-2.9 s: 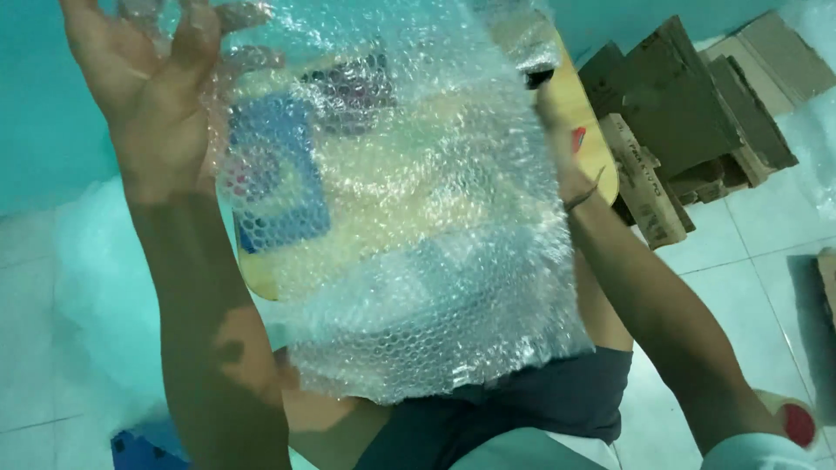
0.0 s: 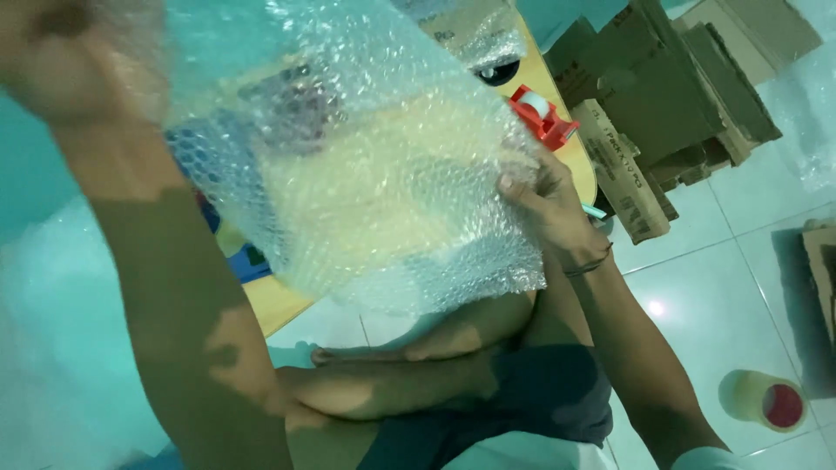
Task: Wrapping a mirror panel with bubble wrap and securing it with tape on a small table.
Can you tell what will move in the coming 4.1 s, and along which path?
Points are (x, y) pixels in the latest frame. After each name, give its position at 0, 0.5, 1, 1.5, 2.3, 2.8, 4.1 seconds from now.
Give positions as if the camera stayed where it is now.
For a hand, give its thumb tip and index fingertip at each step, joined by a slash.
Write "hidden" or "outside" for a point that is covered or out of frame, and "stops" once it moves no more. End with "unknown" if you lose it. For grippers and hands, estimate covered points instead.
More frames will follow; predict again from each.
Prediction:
clear bubble wrap sheet: (359, 163) (381, 184) (389, 166) (404, 150) (399, 150) (388, 159) (388, 159)
clear packing tape roll with red core: (204, 234) (204, 234) (204, 234) (204, 234) (204, 234) (204, 234) (218, 337)
teal utility knife: (593, 211) (593, 211) (593, 211) (593, 211) (593, 211) (593, 211) (561, 178)
right hand: (500, 186)/(504, 144) (570, 259)/(539, 231) (502, 81)/(549, 76) (497, 17)/(513, 6) (427, 232)/(429, 171) (453, 214)/(452, 174) (580, 192)/(592, 180)

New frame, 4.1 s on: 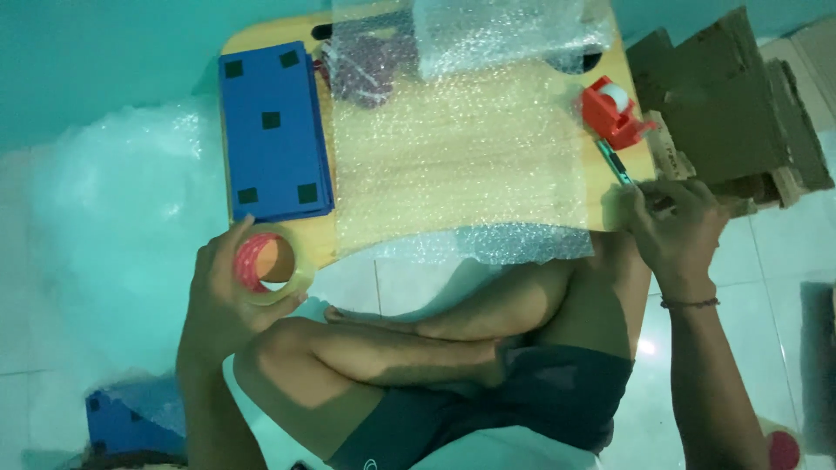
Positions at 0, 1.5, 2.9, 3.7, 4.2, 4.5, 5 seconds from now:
rectangular mirror panel with blue back: (272, 131) (267, 133) (269, 130) (256, 127) (367, 147) (422, 162) (481, 122)
left hand: (301, 298)/(247, 220) (320, 169)/(239, 117) (324, 143)/(228, 126) (297, 196)/(213, 108) (326, 234)/(333, 143) (343, 211)/(389, 156) (352, 151)/(364, 110)
right hand: (633, 195)/(647, 186) (509, 329)/(512, 296) (397, 273)/(393, 248) (344, 50)/(334, 54) (511, 91)/(478, 52) (546, 100)/(543, 85) (585, 127)/(585, 130)

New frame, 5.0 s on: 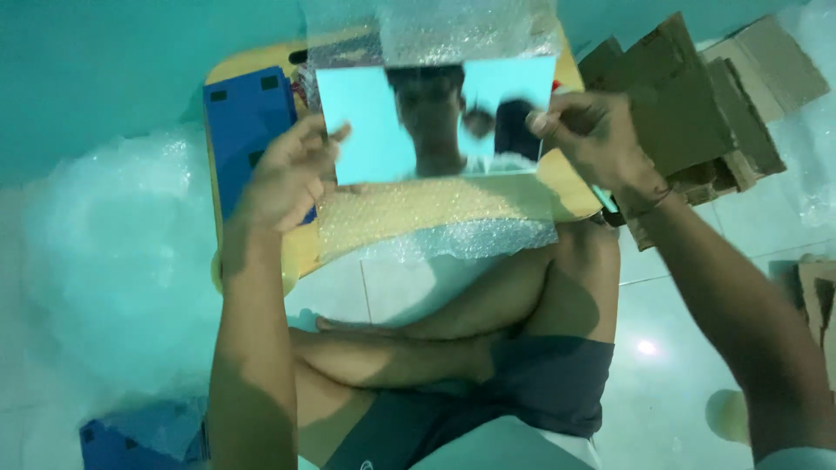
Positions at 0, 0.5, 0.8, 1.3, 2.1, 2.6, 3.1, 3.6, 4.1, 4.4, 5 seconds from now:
rectangular mirror panel with blue back: (438, 121) (432, 165) (433, 170) (428, 173) (421, 176) stops
left hand: (327, 158)/(335, 122) (385, 220)/(340, 155) (389, 221)/(340, 158) (388, 225)/(342, 162) (379, 225)/(336, 169) (381, 223)/(337, 169) (383, 227)/(341, 169) (378, 229)/(338, 173) (356, 246)/(344, 182) (346, 249)/(346, 194) (346, 252)/(341, 191)
right hand: (534, 125)/(535, 127) (513, 158)/(514, 162) (512, 167)/(512, 172) (508, 169)/(510, 168) (498, 172)/(502, 165) (500, 169)/(504, 161) (490, 200)/(497, 153) (495, 206)/(500, 145) (500, 209)/(495, 133) (477, 216)/(457, 131) (483, 221)/(446, 138)

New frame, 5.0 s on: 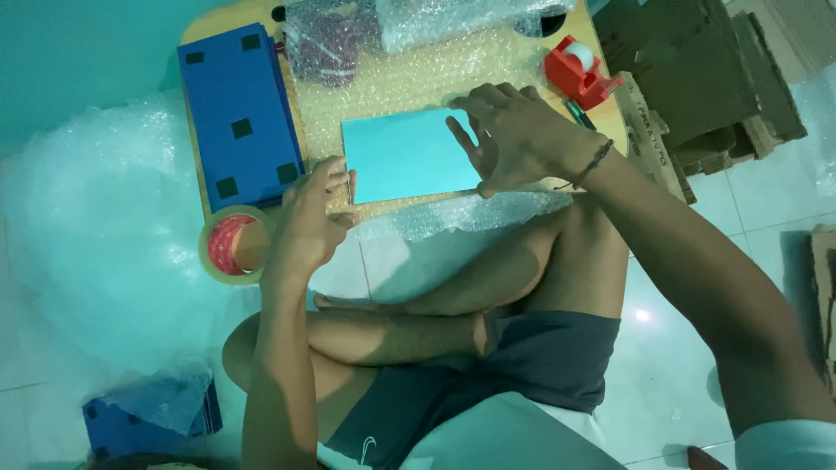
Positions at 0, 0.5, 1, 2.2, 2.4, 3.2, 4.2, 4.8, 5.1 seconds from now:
rectangular mirror panel with blue back: (428, 153) (429, 152) (454, 136) stops
red and white striped cloth: (324, 51) (324, 51) (324, 51) outside outside (382, 119) (370, 157) (399, 152) (413, 153)
left hand: (348, 227)/(343, 161) (360, 214)/(348, 160) (275, 62)/(272, 53) outside (230, 16)/outside (395, 159)/(401, 136) (398, 180)/(389, 168) (429, 180)/(423, 148) (417, 159)/(389, 130)
right hand: (494, 195)/(456, 104) (491, 193)/(456, 117) (499, 204)/(504, 92) (520, 210)/(531, 107) (515, 206)/(525, 113) (502, 192)/(519, 111) (502, 194)/(518, 132) stops

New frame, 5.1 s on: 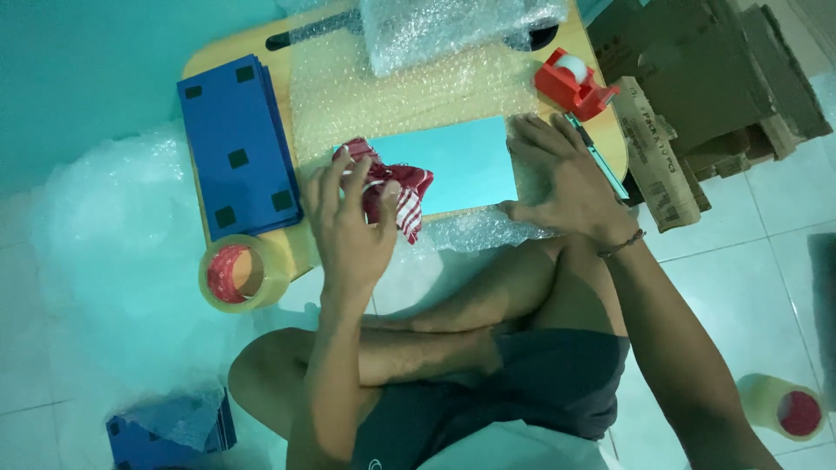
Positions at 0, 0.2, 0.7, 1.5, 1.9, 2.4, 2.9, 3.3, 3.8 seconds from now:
red and white striped cloth: (388, 187) (391, 181) (376, 173) (367, 165) (424, 153) (479, 120) (481, 117) (494, 152) (465, 127)
left hand: (402, 186)/(372, 159) (408, 196)/(387, 163) (384, 191)/(386, 175) (377, 191)/(388, 171) (434, 189)/(448, 169) (491, 151)/(505, 133) (493, 150)/(508, 134) (495, 188)/(518, 173) (461, 162)/(486, 146)
right hand: (493, 216)/(510, 147) (494, 213)/(511, 145) (498, 213)/(512, 146) (495, 212)/(509, 145) (497, 211)/(509, 143) (504, 211)/(507, 146) (527, 204)/(528, 166) stops

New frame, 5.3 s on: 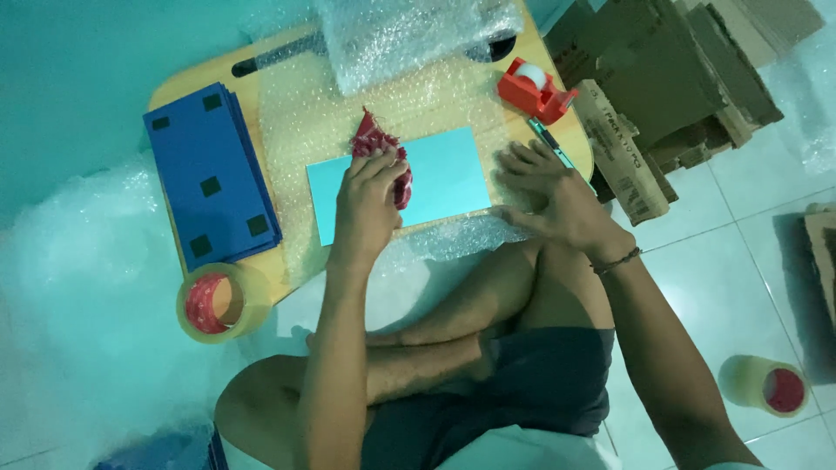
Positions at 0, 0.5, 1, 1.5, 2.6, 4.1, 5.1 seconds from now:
red and white striped cloth: (380, 153) (391, 175) (332, 172) (324, 187) (371, 166) (408, 142) (455, 130)
left hand: (398, 205)/(405, 167) (397, 217)/(414, 194) (349, 207)/(354, 178) (338, 216)/(351, 194) (391, 207)/(396, 176) (431, 166)/(437, 146) (469, 164)/(483, 149)

